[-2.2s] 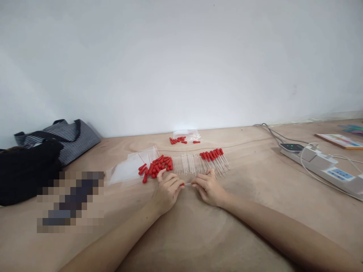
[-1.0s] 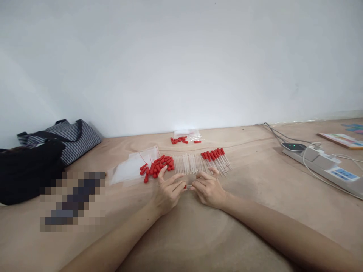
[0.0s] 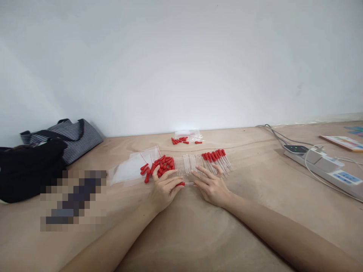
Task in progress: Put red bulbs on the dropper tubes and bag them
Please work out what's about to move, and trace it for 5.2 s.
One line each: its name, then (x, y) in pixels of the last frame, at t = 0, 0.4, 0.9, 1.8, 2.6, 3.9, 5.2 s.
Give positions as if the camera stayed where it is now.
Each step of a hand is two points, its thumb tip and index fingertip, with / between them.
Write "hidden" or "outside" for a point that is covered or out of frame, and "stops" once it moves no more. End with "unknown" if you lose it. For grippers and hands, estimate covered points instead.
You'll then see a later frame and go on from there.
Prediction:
red rubber bulb: (181, 184) (182, 185) (216, 150) hidden hidden hidden hidden
clear glass dropper tube: (191, 184) (191, 185) (221, 159) hidden hidden hidden hidden
red rubber bulb: hidden hidden hidden hidden (178, 173) (182, 181) (184, 187)
clear glass dropper tube: hidden hidden hidden hidden (197, 175) (193, 182) (190, 188)
left hand: (183, 184)/(185, 184) (184, 184)/(186, 185) (177, 182)/(177, 177) (171, 172)/(170, 170) (173, 175)/(172, 175) (180, 182)/(183, 180) (184, 187)/(186, 188)
right hand: (196, 184)/(194, 184) (196, 186)/(195, 185) (221, 158)/(222, 163) (206, 164)/(208, 166) (203, 176)/(205, 176) (197, 182)/(197, 183) (199, 187)/(192, 188)

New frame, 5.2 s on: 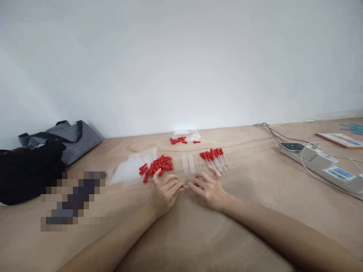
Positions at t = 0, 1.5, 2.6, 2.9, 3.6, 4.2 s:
red rubber bulb: (182, 187) (184, 188) (177, 183) (195, 158) (200, 156) (200, 157)
clear glass dropper tube: (188, 187) (190, 188) (188, 182) (202, 165) (205, 164) hidden
left hand: (182, 186)/(185, 187) (186, 187)/(187, 189) (181, 182)/(181, 185) (176, 180)/(172, 166) (165, 172)/(164, 170) (166, 169)/(166, 169)
right hand: (197, 186)/(190, 187) (191, 185)/(193, 191) (192, 184)/(190, 182) (205, 168)/(202, 165) (202, 162)/(203, 166) (200, 163)/(203, 164)

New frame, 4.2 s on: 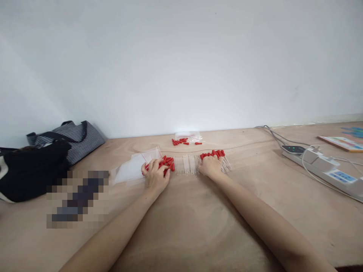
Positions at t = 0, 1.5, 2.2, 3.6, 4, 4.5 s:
red rubber bulb: (166, 171) (184, 182) (185, 186) (182, 184) (183, 186) (190, 165)
clear glass dropper tube: hidden (192, 180) (191, 187) (190, 184) (190, 186) (198, 171)
left hand: (168, 169)/(168, 169) (183, 183)/(185, 183) (185, 186)/(187, 189) (183, 185)/(186, 183) (183, 185)/(186, 186) (177, 181)/(175, 168)
right hand: (202, 164)/(204, 165) (199, 182)/(197, 184) (198, 188)/(191, 187) (194, 185)/(194, 186) (193, 185)/(192, 188) (200, 174)/(199, 174)

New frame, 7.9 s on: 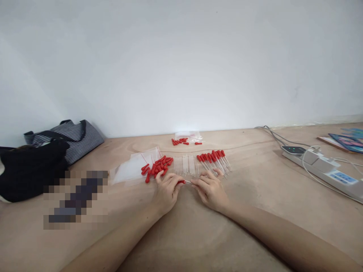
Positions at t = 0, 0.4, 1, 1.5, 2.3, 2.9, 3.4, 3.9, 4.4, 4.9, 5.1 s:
red rubber bulb: (181, 182) (182, 181) (184, 186) (185, 187) (186, 187) (187, 188) (185, 185) (185, 189) (179, 182) (197, 158) (198, 157)
clear glass dropper tube: (190, 183) (190, 181) (190, 186) (191, 187) (191, 187) (191, 188) (192, 185) (192, 189) (189, 183) (203, 166) (203, 165)
left hand: (182, 182)/(185, 183) (182, 182)/(184, 183) (183, 184)/(189, 185) (184, 186)/(189, 187) (184, 186)/(188, 188) (186, 187)/(189, 189) (181, 184)/(188, 182) (187, 188)/(188, 190) (182, 183)/(183, 183) (168, 174)/(166, 166) (165, 173)/(162, 168)
right hand: (195, 184)/(191, 184) (196, 184)/(193, 184) (198, 187)/(190, 186) (198, 188)/(192, 190) (198, 187)/(190, 188) (194, 188)/(191, 190) (194, 185)/(193, 185) (194, 188)/(194, 192) (195, 186)/(193, 184) (204, 168)/(204, 170) (202, 165)/(202, 166)

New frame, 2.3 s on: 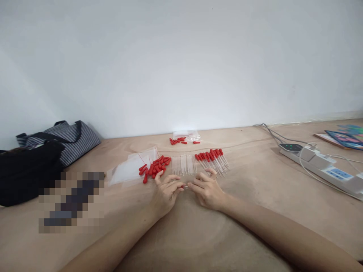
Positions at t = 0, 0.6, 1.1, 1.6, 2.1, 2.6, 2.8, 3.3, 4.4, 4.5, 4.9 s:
red rubber bulb: (183, 187) (184, 188) (182, 185) (182, 190) (176, 183) (194, 158) stops
clear glass dropper tube: (188, 187) (189, 188) (189, 185) (189, 189) (187, 183) (201, 166) (201, 164) hidden hidden hidden (201, 165)
red rubber bulb: hidden hidden hidden hidden hidden hidden hidden (159, 174) (178, 180) (180, 183) (181, 187)
clear glass dropper tube: hidden hidden hidden hidden hidden hidden hidden hidden (197, 165) (198, 168) (194, 184)
left hand: (182, 186)/(186, 188) (184, 187)/(187, 189) (179, 184)/(186, 182) (185, 188)/(186, 190) (180, 183)/(181, 183) (166, 174)/(164, 167) (163, 173)/(160, 168) (162, 173)/(161, 172) (175, 180)/(177, 181) (178, 183)/(179, 185) (181, 188)/(181, 185)
right hand: (196, 187)/(189, 188) (192, 187)/(189, 190) (192, 185)/(191, 184) (192, 188)/(192, 191) (193, 186)/(191, 183) (202, 167)/(202, 169) (201, 164)/(200, 165) (198, 162)/(199, 165) (200, 166)/(203, 170) (204, 172)/(206, 174) (204, 185)/(206, 184)

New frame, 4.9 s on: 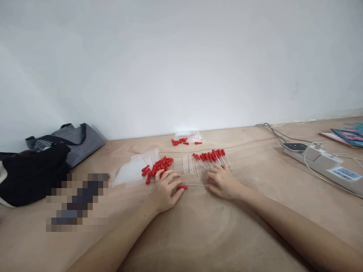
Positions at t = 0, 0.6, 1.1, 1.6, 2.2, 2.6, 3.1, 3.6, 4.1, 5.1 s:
red rubber bulb: (183, 187) (180, 179) (181, 181) (183, 186) (185, 190) (182, 186) (186, 189) (182, 185) (202, 157) (200, 156)
clear glass dropper tube: (196, 184) (193, 179) (189, 181) (190, 186) (191, 189) (192, 185) (192, 189) (191, 185) (207, 163) (204, 165)
left hand: (183, 188)/(184, 185) (179, 181)/(183, 181) (181, 181)/(184, 182) (184, 186)/(186, 189) (186, 189)/(187, 192) (187, 187)/(185, 185) (186, 189)/(189, 190) (183, 185)/(184, 186) (167, 173)/(166, 169) (165, 173)/(163, 170)
right hand: (206, 185)/(209, 184) (199, 179)/(199, 181) (194, 183)/(190, 183) (197, 186)/(191, 187) (193, 188)/(193, 192) (194, 184)/(193, 189) (194, 186)/(195, 193) (198, 186)/(195, 186) (207, 162)/(207, 165) (199, 161)/(200, 164)

